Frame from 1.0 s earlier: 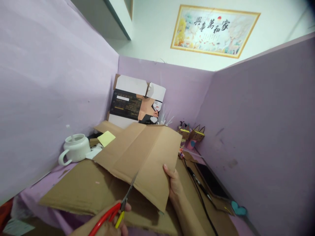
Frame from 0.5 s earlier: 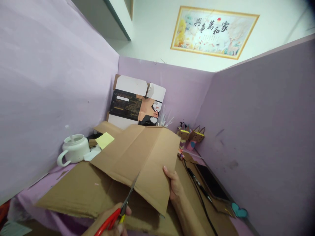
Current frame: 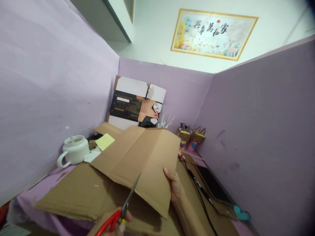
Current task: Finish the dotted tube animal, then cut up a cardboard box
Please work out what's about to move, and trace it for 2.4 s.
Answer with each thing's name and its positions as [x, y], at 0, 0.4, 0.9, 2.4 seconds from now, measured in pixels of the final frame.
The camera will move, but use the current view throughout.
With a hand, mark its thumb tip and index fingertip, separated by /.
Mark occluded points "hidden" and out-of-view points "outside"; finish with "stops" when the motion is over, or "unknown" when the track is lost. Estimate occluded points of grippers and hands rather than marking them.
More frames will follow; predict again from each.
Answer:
red-handled scissors: [122, 212] [124, 208] hidden [125, 202]
left hand: [129, 216]/[127, 220] [130, 219]/[130, 213] unknown

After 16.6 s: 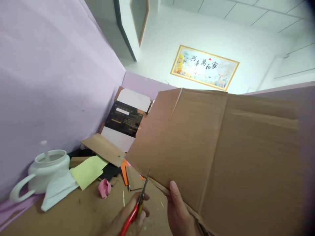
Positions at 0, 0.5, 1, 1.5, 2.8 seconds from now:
flattened brown cardboard box: [214, 161] [204, 163] [206, 165] [200, 163] [202, 163]
left hand: [147, 209]/[147, 200] [143, 208]/[145, 203] [148, 212]/[147, 206] [146, 211]/[147, 205] [145, 208]/[142, 208]
right hand: [168, 192]/[170, 183] [174, 191]/[170, 183] [175, 190]/[172, 183] [177, 187]/[170, 179] [170, 190]/[166, 180]

